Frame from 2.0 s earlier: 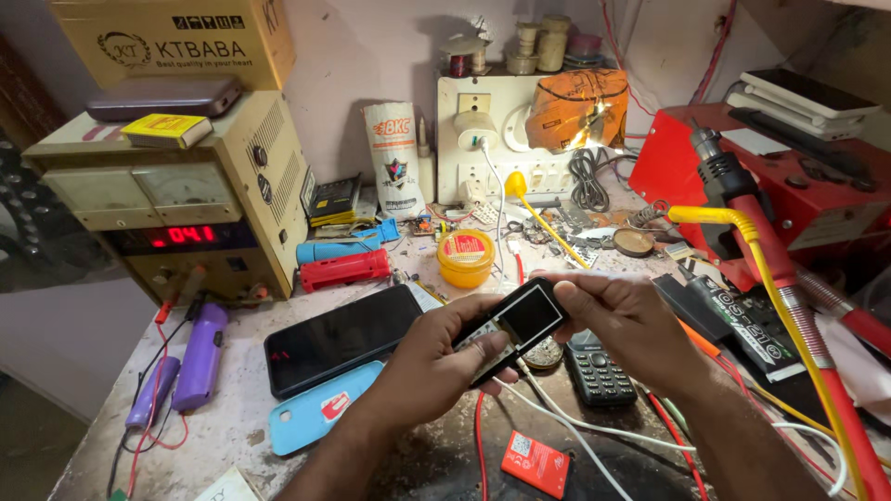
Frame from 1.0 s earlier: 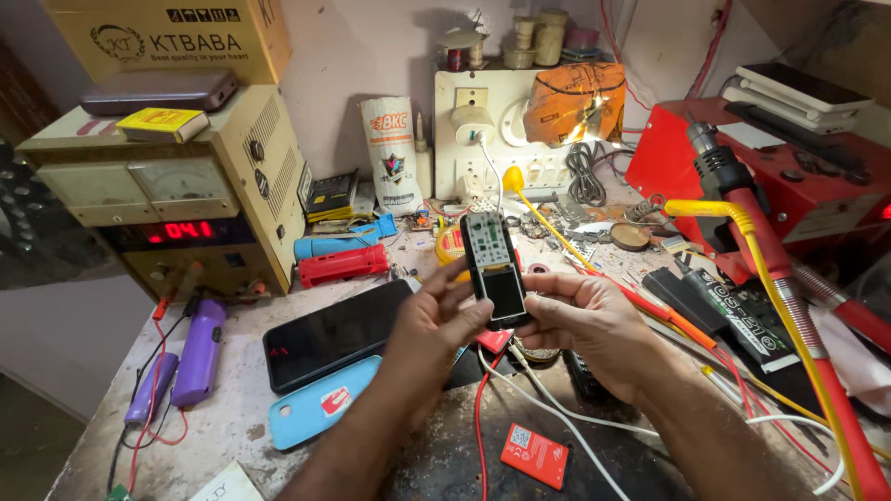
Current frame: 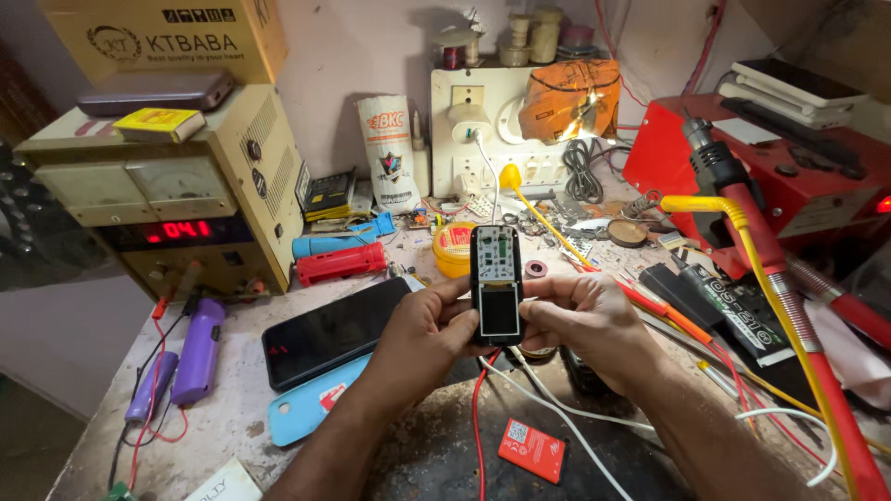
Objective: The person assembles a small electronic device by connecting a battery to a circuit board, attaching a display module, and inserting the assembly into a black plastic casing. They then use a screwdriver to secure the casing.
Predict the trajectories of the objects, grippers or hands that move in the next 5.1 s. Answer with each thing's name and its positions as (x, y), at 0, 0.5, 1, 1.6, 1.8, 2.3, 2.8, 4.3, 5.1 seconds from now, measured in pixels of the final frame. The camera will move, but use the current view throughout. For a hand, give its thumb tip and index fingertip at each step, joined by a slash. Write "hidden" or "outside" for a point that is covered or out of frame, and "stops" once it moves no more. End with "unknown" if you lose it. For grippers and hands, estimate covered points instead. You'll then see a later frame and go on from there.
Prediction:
black phone body with circuit board and display: (497, 284) (487, 280) (493, 274) (477, 271) (465, 289) (498, 344) (484, 352) (476, 352) (484, 349)
left hand: (478, 314)/(497, 277) (473, 318)/(489, 279) (482, 322)/(490, 268) (471, 311)/(477, 273) (434, 269)/(455, 268) (501, 311)/(508, 302) (495, 300)/(502, 301) (484, 292)/(487, 302) (488, 290)/(482, 292)
right hand: (527, 307)/(513, 299) (519, 317)/(496, 296) (525, 315)/(504, 288) (513, 317)/(493, 301) (508, 339)/(485, 320) (516, 305)/(510, 271) (518, 309)/(503, 296) (507, 310)/(496, 296) (505, 296)/(496, 295)

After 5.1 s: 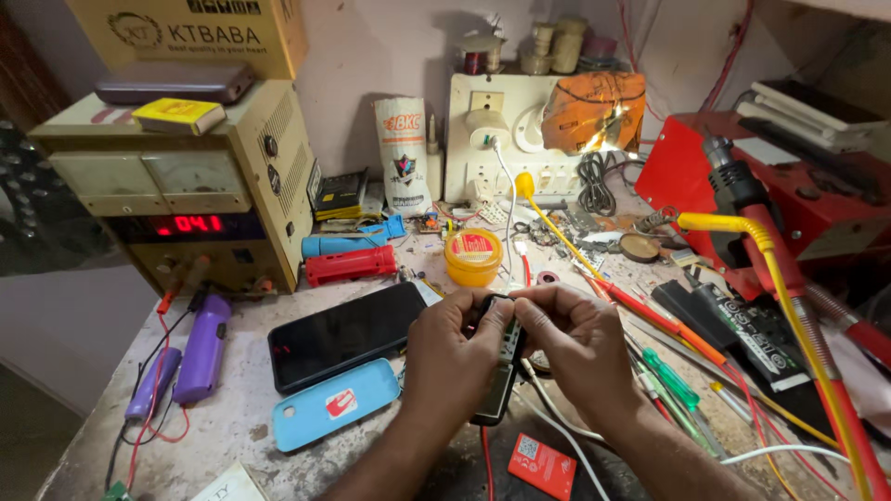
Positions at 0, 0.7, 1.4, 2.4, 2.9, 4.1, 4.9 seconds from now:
black phone body with circuit board and display: (500, 360) (511, 301) (453, 293) (403, 277) (397, 279) (522, 356) (525, 370)
blue phone front cover with keypad: (460, 372) (460, 372) (460, 372) (436, 383) (461, 347) (571, 120) (545, 191)
left hand: (507, 301)/(500, 302) (455, 273)/(467, 266) (481, 305)/(467, 273) (347, 234)/(425, 254) (339, 238)/(419, 247) (521, 375)/(546, 323) (532, 381)/(553, 355)
right hand: (522, 307)/(512, 305) (552, 286)/(537, 290) (606, 331)/(631, 322) (469, 401)/(415, 386) (499, 359)/(491, 356) (503, 230)/(556, 138) (484, 253)/(528, 177)

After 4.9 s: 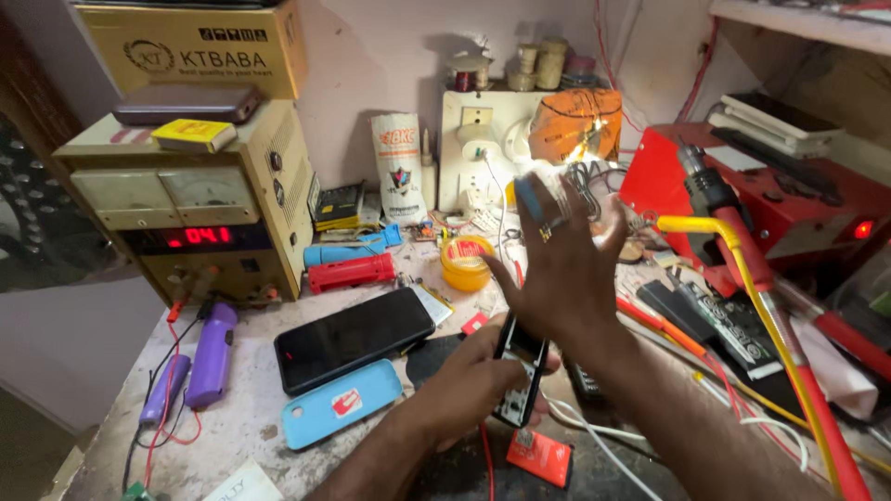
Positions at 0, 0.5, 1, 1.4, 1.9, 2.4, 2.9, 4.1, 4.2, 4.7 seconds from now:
black phone body with circuit board and display: (519, 369) (521, 381) (494, 330) (438, 299) (432, 296) (483, 305) (475, 309) (503, 323) (512, 319) (522, 329)
blue phone front cover with keypad: (532, 203) (522, 221) (552, 238) (550, 273) (508, 302) (520, 280) (482, 301) (485, 290) (504, 284) (525, 320)
left hand: (526, 378)/(545, 354) (527, 375)/(544, 343) (495, 337)/(508, 301) (417, 280)/(437, 275) (401, 274)/(433, 267) (465, 284)/(473, 264) (475, 294)/(458, 261) (506, 319)/(498, 288) (514, 322)/(512, 293) (527, 342)/(529, 310)
right hand: (479, 260)/(516, 191) (487, 273)/(520, 202) (582, 281)/(585, 223) (575, 302)/(569, 274) (557, 304)/(540, 283) (541, 306)/(535, 275) (512, 353)/(498, 309) (529, 338)/(514, 319) (532, 334)/(515, 315) (542, 343)/(542, 303)

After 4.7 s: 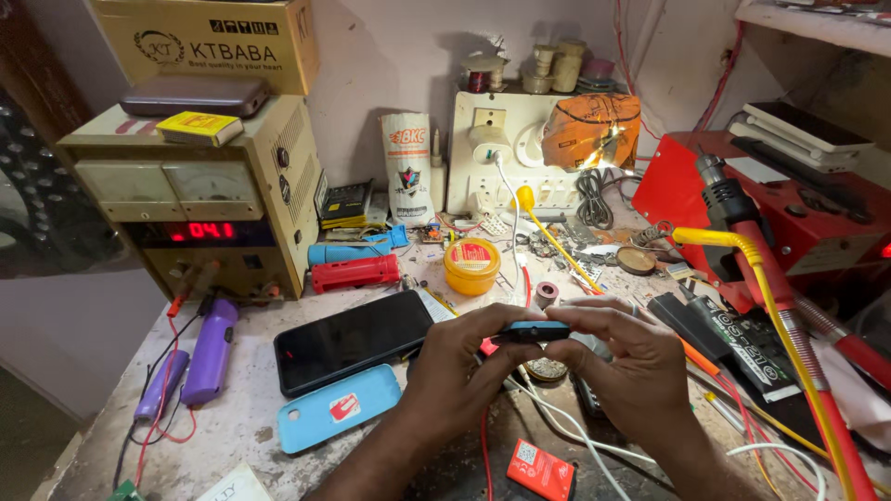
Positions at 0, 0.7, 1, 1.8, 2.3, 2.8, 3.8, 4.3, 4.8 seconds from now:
black phone body with circuit board and display: (530, 337) (530, 331) (532, 338) (525, 326) (536, 325) (536, 326) (531, 316) (524, 341) (490, 288)
blue phone front cover with keypad: (533, 327) (537, 318) (533, 328) (534, 313) (534, 304) (531, 311) (534, 305) (525, 331) hidden
left hand: (534, 350)/(538, 317) (533, 346)/(533, 324) (531, 347)/(526, 324) (500, 319)/(517, 313) (512, 325)/(519, 308) (513, 334)/(509, 301) (519, 339)/(512, 289) (525, 353)/(526, 322) (471, 282)/(472, 268)
right hand: (551, 351)/(552, 310) (553, 333)/(546, 303) (543, 345)/(536, 311) (571, 317)/(546, 307) (568, 318)/(560, 304) (554, 336)/(548, 311) (576, 313)/(568, 289) (544, 347)/(540, 314) (574, 303)/(586, 268)

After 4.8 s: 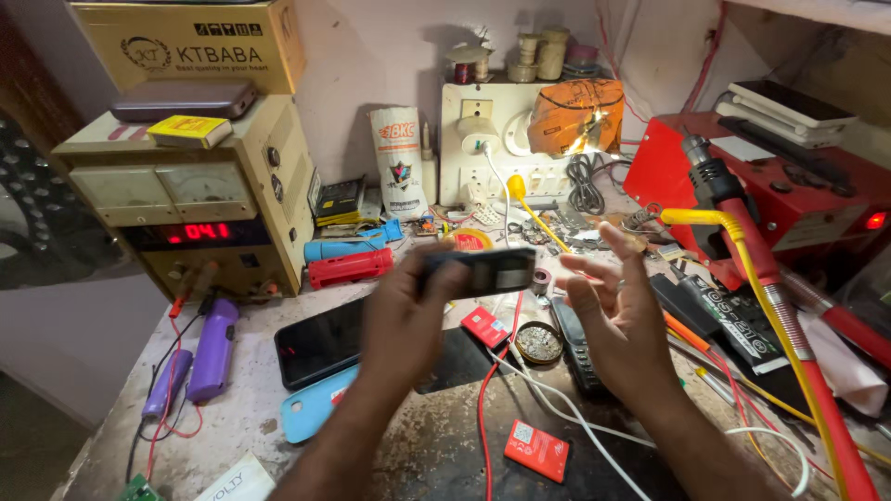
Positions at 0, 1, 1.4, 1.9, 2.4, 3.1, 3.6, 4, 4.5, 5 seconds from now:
black phone body with circuit board and display: (480, 273) (446, 379) (458, 390) (461, 401) (488, 360) (481, 314) (504, 387) (513, 361) stops
left hand: (461, 268)/(462, 254) (465, 318)/(436, 311) (476, 343)/(454, 327) (477, 388)/(461, 342) (510, 347)/(505, 313) (460, 293)/(444, 265) (531, 374)/(533, 353) (521, 334)/(516, 308) (526, 338)/(522, 316) (527, 344)/(521, 317)
right hand: (563, 284)/(575, 249) (503, 381)/(506, 368) (529, 384)/(529, 369) (582, 344)/(594, 340) (535, 316)/(527, 308) (545, 306)/(539, 311) (539, 319)/(533, 315) (545, 313)/(539, 304) (541, 320)/(533, 314) (543, 324)/(538, 316)

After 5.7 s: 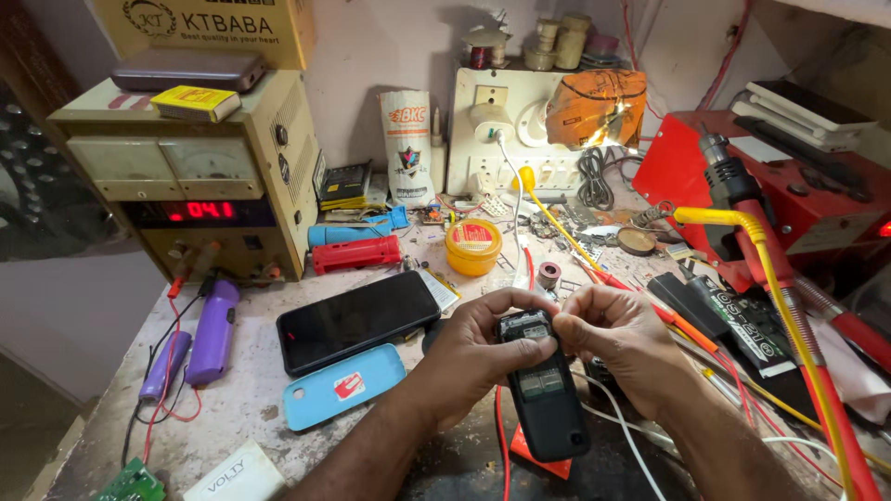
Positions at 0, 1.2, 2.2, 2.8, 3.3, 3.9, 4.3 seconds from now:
black phone body with circuit board and display: (543, 384) (500, 362) (498, 375) (496, 371) (495, 374) stops
thin green-handled screwdriver: hidden (678, 406) (563, 270) (554, 289) (551, 279) (544, 284) (541, 284)
left hand: (547, 346)/(551, 313) (507, 325)/(504, 305) (503, 332)/(506, 317) (501, 328)/(505, 314) (503, 334)/(504, 319) (503, 336)/(508, 319) (506, 335)/(512, 322)
right hand: (560, 321)/(565, 324) (661, 376)/(678, 370) (585, 223)/(597, 209) (548, 284)/(572, 245) (561, 277)/(599, 250) (544, 289)/(582, 262) (526, 295)/(570, 255)

